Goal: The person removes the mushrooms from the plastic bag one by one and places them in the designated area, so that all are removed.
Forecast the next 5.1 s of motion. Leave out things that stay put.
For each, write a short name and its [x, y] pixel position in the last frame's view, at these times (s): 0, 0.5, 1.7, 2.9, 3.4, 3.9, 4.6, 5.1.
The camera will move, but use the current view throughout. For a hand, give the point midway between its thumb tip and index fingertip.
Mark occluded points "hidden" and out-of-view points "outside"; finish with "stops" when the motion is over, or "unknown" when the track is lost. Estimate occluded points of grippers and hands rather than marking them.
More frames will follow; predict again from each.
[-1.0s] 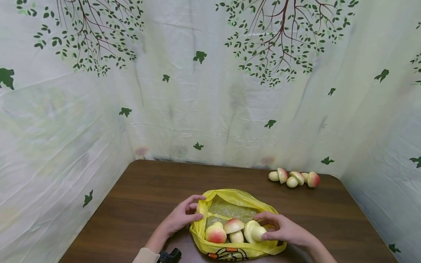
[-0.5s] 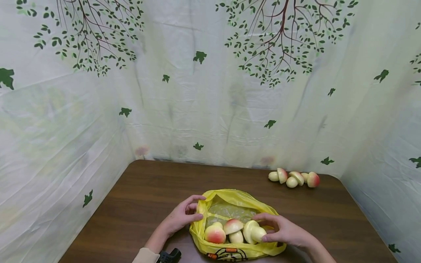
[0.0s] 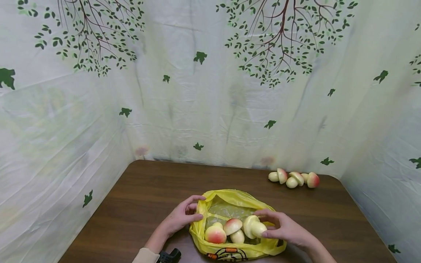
toy mushroom with red-tinged cap: [254, 227] [263, 211] [283, 189] stops
right hand: [251, 223] [261, 207] [280, 187] [281, 189] [282, 191] [282, 193] [283, 192] [282, 185]

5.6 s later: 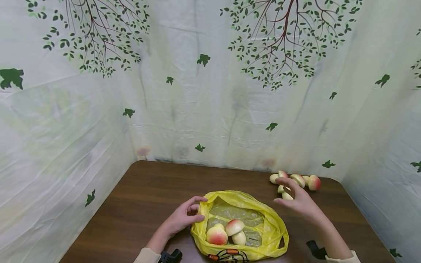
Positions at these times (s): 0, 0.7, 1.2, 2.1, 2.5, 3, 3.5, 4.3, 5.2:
toy mushroom with red-tinged cap: [236, 232] [236, 232] [236, 232] [236, 232] [236, 230] [235, 229] [241, 219] [266, 195] [295, 186]
right hand: [269, 188] [245, 206] [237, 216] [229, 233] [228, 231] [229, 228] [234, 218] [261, 195] [288, 184]

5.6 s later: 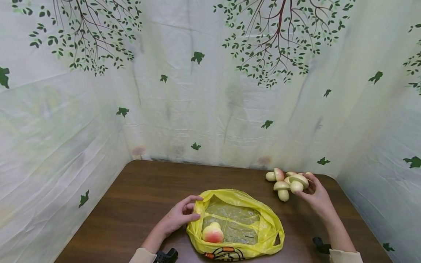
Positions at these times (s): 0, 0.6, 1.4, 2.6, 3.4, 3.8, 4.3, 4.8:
toy mushroom with red-tinged cap: [298, 183] [300, 189] [298, 192] [296, 192] stops
right hand: [292, 182] [294, 187] [292, 191] [290, 190] [271, 180] [251, 189] [226, 198] [212, 207]

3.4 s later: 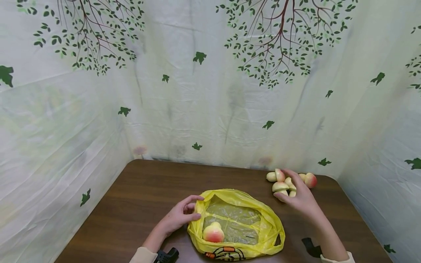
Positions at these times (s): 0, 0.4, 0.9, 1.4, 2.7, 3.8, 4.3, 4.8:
toy mushroom with red and yellow cap: [213, 233] [213, 233] [213, 233] [213, 233] [213, 232] [219, 224] [235, 206] [254, 191]
right hand: [272, 181] [252, 189] [227, 198] [213, 207] [207, 225] [213, 217] [230, 200] [250, 186]

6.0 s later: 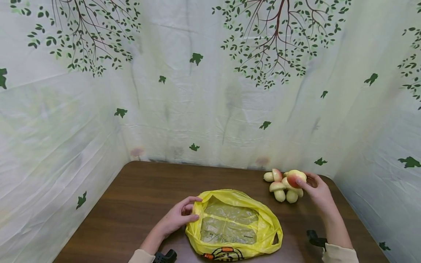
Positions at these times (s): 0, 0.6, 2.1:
toy mushroom with red and yellow cap: [296, 179] [312, 183] [311, 194]
right hand: [294, 175] [311, 179] [310, 189]

